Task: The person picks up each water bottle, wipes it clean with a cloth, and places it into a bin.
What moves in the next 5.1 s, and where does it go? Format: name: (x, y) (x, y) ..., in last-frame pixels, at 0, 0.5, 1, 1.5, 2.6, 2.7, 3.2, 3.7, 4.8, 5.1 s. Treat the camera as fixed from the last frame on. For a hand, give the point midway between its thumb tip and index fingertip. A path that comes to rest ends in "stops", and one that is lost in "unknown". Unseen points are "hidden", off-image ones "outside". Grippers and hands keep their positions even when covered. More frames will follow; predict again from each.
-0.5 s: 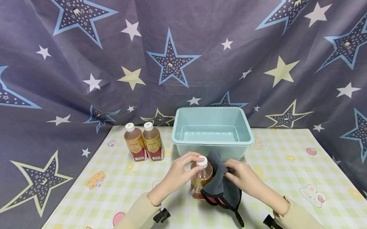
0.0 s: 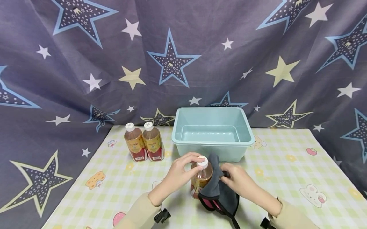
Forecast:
dark gray and pink cloth: (219, 191) (219, 197) (219, 201) (219, 195) (220, 198) (220, 200) (220, 201) (219, 195) (219, 197) (220, 202)
right hand: (215, 175) (214, 182) (214, 185) (214, 179) (214, 183) (214, 184) (214, 185) (214, 181) (215, 182) (213, 185)

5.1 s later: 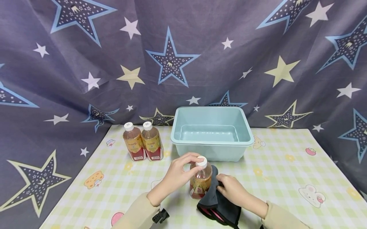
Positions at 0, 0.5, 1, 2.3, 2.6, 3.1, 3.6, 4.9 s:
bottle of amber tea with white cap: (200, 179) (200, 180) (201, 180) (222, 125) (227, 116) (229, 115) (230, 122) (231, 134)
dark gray and pink cloth: (218, 202) (219, 201) (228, 204) (238, 206) stops
left hand: (198, 164) (198, 165) (200, 165) (224, 100) (229, 93) (229, 93) (230, 103) (230, 123)
right hand: (212, 185) (213, 185) (222, 189) (232, 193) stops

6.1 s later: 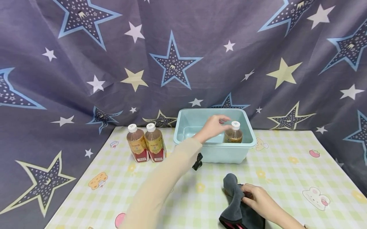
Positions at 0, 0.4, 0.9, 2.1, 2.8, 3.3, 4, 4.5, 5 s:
bottle of amber tea with white cap: (155, 144) (155, 144) (155, 144) (155, 144) (156, 144) (157, 144) (158, 145) (163, 153) (178, 159)
left hand: (227, 123) (216, 122) (195, 118) (153, 120) (150, 125) (149, 126) (149, 127) (153, 133) (170, 141)

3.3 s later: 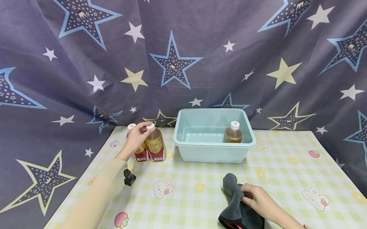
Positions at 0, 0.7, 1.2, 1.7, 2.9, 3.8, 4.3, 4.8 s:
bottle of amber tea with white cap: (155, 144) (156, 145) (160, 152) (174, 159) (202, 175) stops
dark gray and pink cloth: (239, 207) (239, 207) (239, 207) (239, 207) hidden (235, 201) (230, 190) (222, 187)
left hand: (149, 126) (149, 127) (153, 132) (169, 141) (200, 158) (205, 163) stops

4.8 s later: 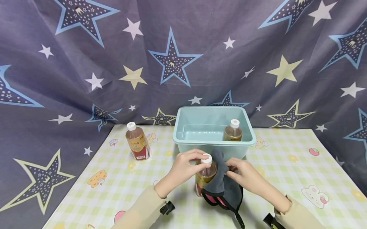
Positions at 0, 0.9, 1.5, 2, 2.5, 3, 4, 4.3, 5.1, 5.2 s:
dark gray and pink cloth: (222, 186) (223, 193) (223, 197) (222, 188) (222, 188) (223, 197) (221, 187) (221, 188) (222, 198) (222, 198)
right hand: (220, 169) (218, 179) (218, 182) (219, 175) (220, 175) (219, 181) (220, 174) (220, 176) (218, 182) (218, 183)

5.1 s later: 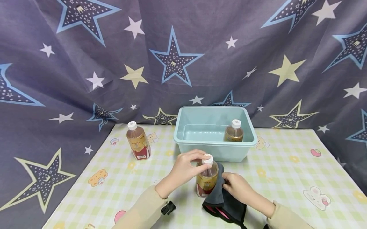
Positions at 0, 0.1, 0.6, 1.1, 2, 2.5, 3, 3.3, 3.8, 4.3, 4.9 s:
dark gray and pink cloth: (223, 198) (223, 198) (228, 198) (231, 199) (231, 200) (231, 200) (229, 192) (226, 187) (224, 191) (225, 200) (225, 201)
right hand: (219, 183) (219, 183) (225, 184) (229, 185) (229, 186) (229, 186) (227, 179) (224, 175) (221, 179) (221, 184) (221, 187)

